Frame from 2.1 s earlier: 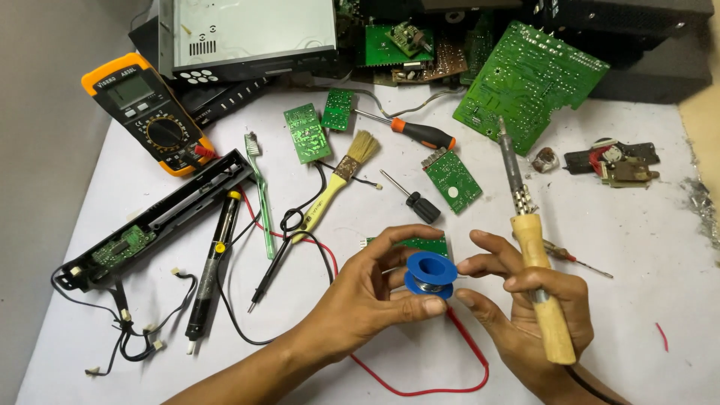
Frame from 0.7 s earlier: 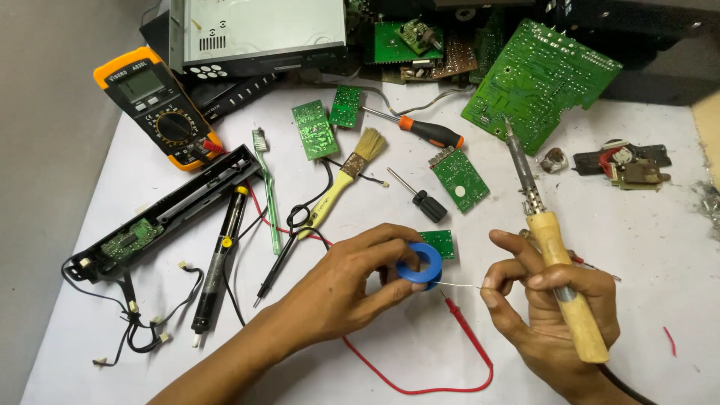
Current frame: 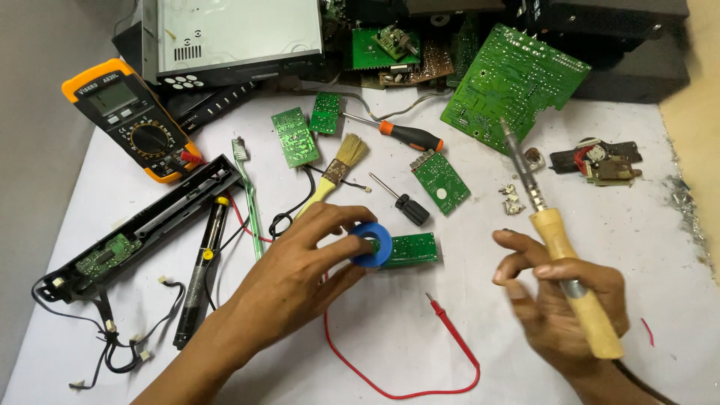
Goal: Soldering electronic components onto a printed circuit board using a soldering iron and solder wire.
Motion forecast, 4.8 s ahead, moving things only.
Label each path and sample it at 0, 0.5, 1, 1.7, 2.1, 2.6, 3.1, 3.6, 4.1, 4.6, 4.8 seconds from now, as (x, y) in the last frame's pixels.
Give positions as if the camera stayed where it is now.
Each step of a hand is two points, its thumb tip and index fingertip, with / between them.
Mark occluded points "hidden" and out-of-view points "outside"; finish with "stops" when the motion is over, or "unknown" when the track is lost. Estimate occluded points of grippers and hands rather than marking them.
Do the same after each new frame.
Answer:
blue spool of solder wire: (370, 245) (339, 229) (339, 242) (342, 244) (342, 243) (334, 239) (336, 247) (340, 244) (344, 241) (353, 240) (353, 240)
soldering iron with wooden handle: (554, 236) (671, 174) (654, 186) (641, 184) (638, 186) (640, 195) (557, 235) (523, 248) (531, 256) (526, 254) (524, 254)
left hand: (372, 261)/(373, 249) (345, 242)/(339, 238) (342, 259)/(340, 247) (344, 263)/(342, 245) (344, 258)/(341, 236) (332, 257)/(334, 221) (339, 262)/(339, 229) (340, 263)/(341, 228) (345, 261)/(340, 227) (353, 261)/(345, 230) (352, 262)/(345, 230)
right hand: (519, 290)/(548, 273) (698, 187)/(685, 169) (672, 175)/(670, 187) (654, 171)/(652, 185) (658, 174)/(660, 183) (676, 189)/(655, 188) (576, 226)/(573, 232) (543, 244)/(540, 243) (552, 247)/(554, 253) (547, 244)/(550, 250) (544, 243)/(550, 251)

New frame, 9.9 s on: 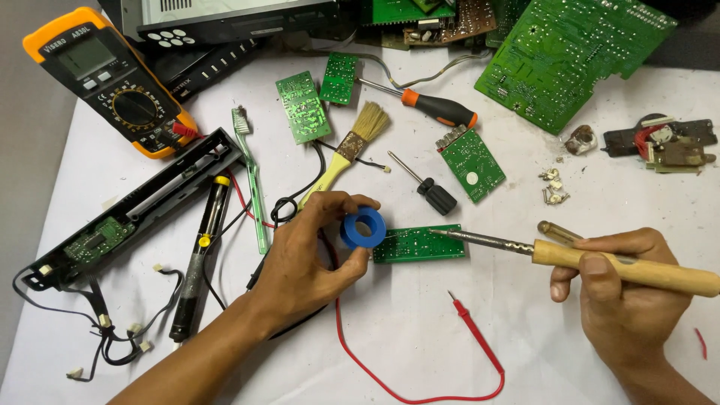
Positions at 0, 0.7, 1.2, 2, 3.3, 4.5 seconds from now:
soldering iron with wooden handle: (560, 256) (551, 255) (545, 254) (549, 255) (551, 255) (542, 258)
right hand: (592, 248)/(592, 253) (579, 251)/(583, 248) (571, 252)/(572, 249) (576, 246)/(580, 248) (581, 248)/(582, 248) (568, 253)/(570, 251)

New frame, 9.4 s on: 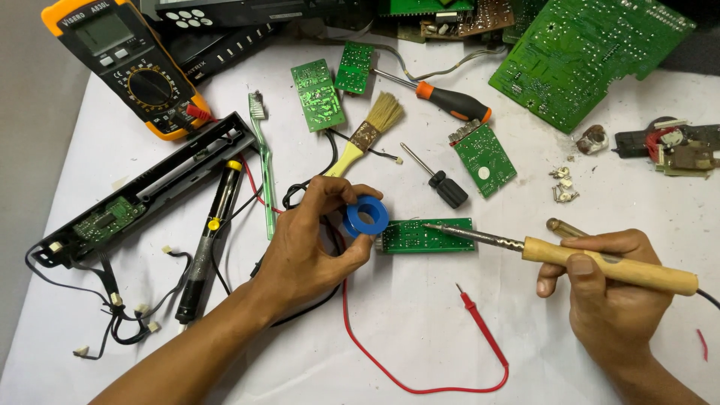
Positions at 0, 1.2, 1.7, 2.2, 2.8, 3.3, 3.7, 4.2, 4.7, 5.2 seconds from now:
blue spool of solder wire: (366, 217) (374, 228) stops
soldering iron with wooden handle: (550, 253) (554, 256) (556, 256) (554, 256) (554, 256) (574, 250) (559, 256) stops
left hand: (368, 238)/(348, 204) (373, 250)/(357, 216) stops
right hand: (578, 253)/(579, 247) (584, 247)/(583, 249) (585, 248)/(584, 248) (582, 249)/(582, 249) (582, 249)/(580, 250) (609, 244)/(604, 248) (589, 247)/(587, 249) (587, 248)/(585, 252) (582, 249)/(579, 252) (581, 249)/(580, 252)

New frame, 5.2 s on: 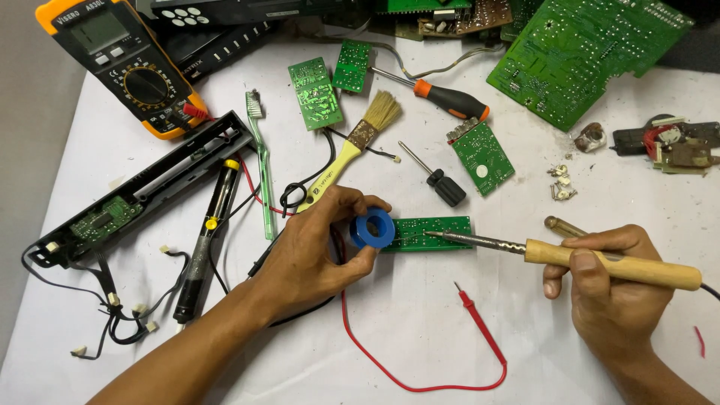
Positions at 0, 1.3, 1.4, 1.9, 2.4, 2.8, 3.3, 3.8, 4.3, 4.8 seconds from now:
soldering iron with wooden handle: (552, 255) (555, 256) (555, 257) (555, 258) (554, 259) (553, 258) (553, 256) (566, 257) (563, 255) (567, 229)
right hand: (579, 247)/(578, 250) (583, 246)/(581, 251) (583, 246)/(581, 251) (582, 250)/(581, 252) (580, 249)/(578, 253) (577, 251)/(577, 253) (579, 249)/(580, 251) (600, 249)/(596, 252) (596, 249)/(590, 250) (600, 226)/(590, 228)

